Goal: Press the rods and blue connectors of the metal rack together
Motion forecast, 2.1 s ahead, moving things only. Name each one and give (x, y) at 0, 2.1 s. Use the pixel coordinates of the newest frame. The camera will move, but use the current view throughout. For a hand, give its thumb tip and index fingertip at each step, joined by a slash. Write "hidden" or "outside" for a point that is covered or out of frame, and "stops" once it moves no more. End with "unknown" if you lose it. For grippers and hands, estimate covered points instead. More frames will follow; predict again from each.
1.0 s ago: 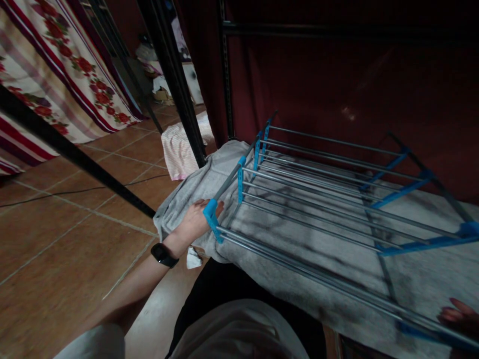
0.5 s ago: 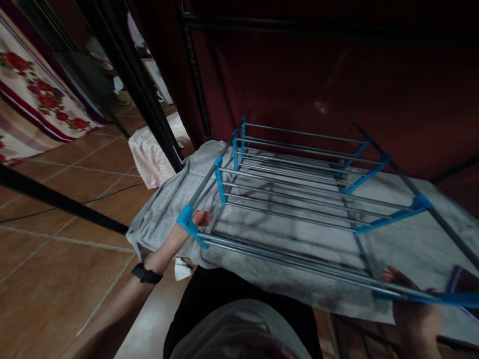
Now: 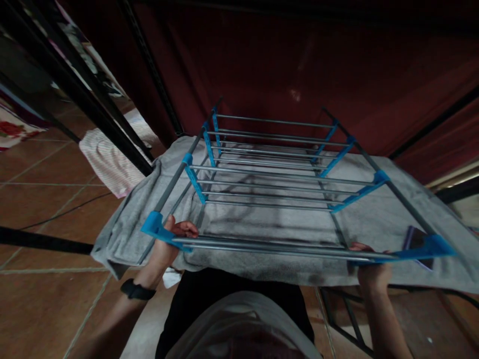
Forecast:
left hand: (173, 215)/(196, 232) (178, 223)/(184, 231)
right hand: (390, 252)/(357, 247) (310, 281)/(305, 270)

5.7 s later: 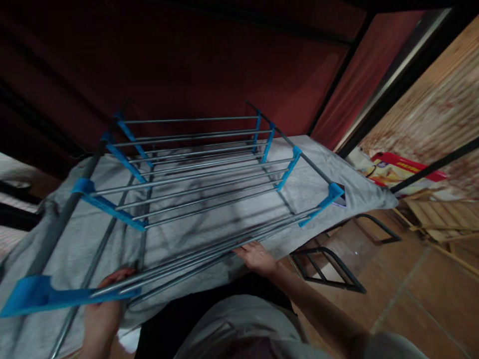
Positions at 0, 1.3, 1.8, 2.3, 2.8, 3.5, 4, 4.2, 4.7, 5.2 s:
metal rack with blue connectors: (210, 194) (213, 190) (213, 191) (213, 189) (215, 189) (208, 191) (210, 187) (209, 185) (207, 186) (208, 190)
thin metal rod: (228, 257) (220, 247) (217, 240) (214, 238) stops
left hand: (130, 275)/(132, 273) (126, 284)/(128, 278) (125, 251)/(122, 245) (148, 232)/(143, 229) stops
right hand: (241, 256)/(231, 251) (244, 243)/(234, 241) (232, 238)/(226, 234) (200, 219)/(194, 215) (197, 217)/(195, 217) (196, 218)/(194, 217) (197, 217)/(197, 215) (196, 217)/(198, 216) (197, 217)/(197, 216) (206, 215)/(204, 212)

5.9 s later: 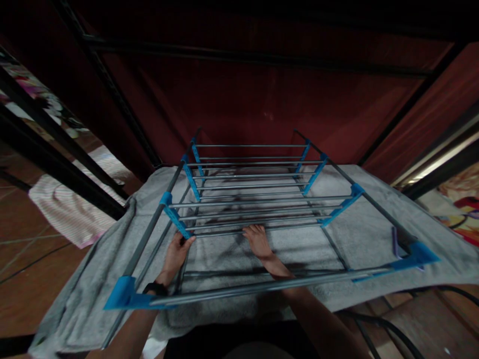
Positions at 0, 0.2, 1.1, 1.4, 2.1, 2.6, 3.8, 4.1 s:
thin metal rod: (262, 273) (262, 273) (266, 279) (266, 284) (269, 304) (267, 297) (270, 293) (272, 291)
left hand: (194, 238)/(192, 235) (195, 238)/(192, 234) (184, 250)/(182, 242) (174, 272)/(174, 265) (170, 299)/(178, 288) (170, 301)/(180, 287) (155, 320)/(152, 313) unknown
right hand: (244, 235)/(241, 232) (244, 235)/(241, 232) (266, 280)/(256, 277) (270, 286)/(257, 278) (272, 305)/(261, 298) (275, 300)/(259, 293) (265, 302)/(256, 290) (265, 299)/(256, 287)

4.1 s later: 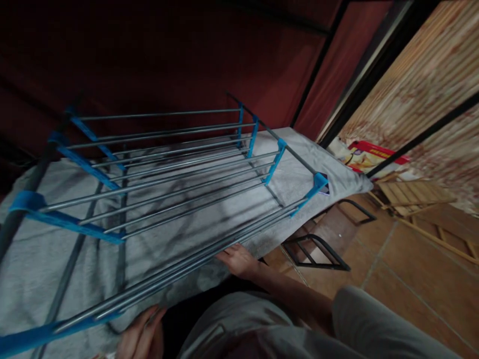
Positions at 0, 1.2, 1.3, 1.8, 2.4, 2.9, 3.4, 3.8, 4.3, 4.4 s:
right hand: (223, 262)/(213, 257) (269, 243)/(264, 243) (285, 234)/(282, 231) (290, 220)/(290, 216) stops

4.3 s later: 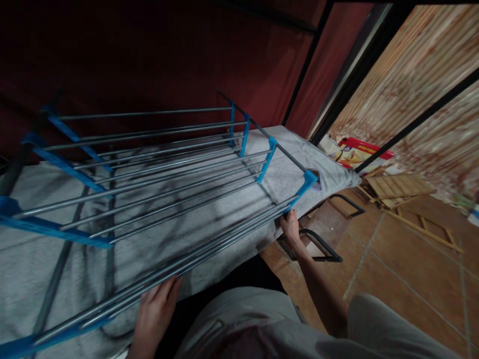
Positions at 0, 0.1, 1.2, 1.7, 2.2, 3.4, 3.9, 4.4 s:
metal rack with blue connectors: (183, 191) (183, 192) (199, 194) (196, 191) (186, 192) (187, 191) (203, 190) (199, 188)
left hand: (178, 288)/(179, 275) (174, 299)/(178, 283) (116, 322)/(103, 314) (116, 322)/(103, 315) (117, 312)/(104, 310) (110, 317)/(104, 315) (109, 320)/(102, 310) (112, 323)/(97, 311)

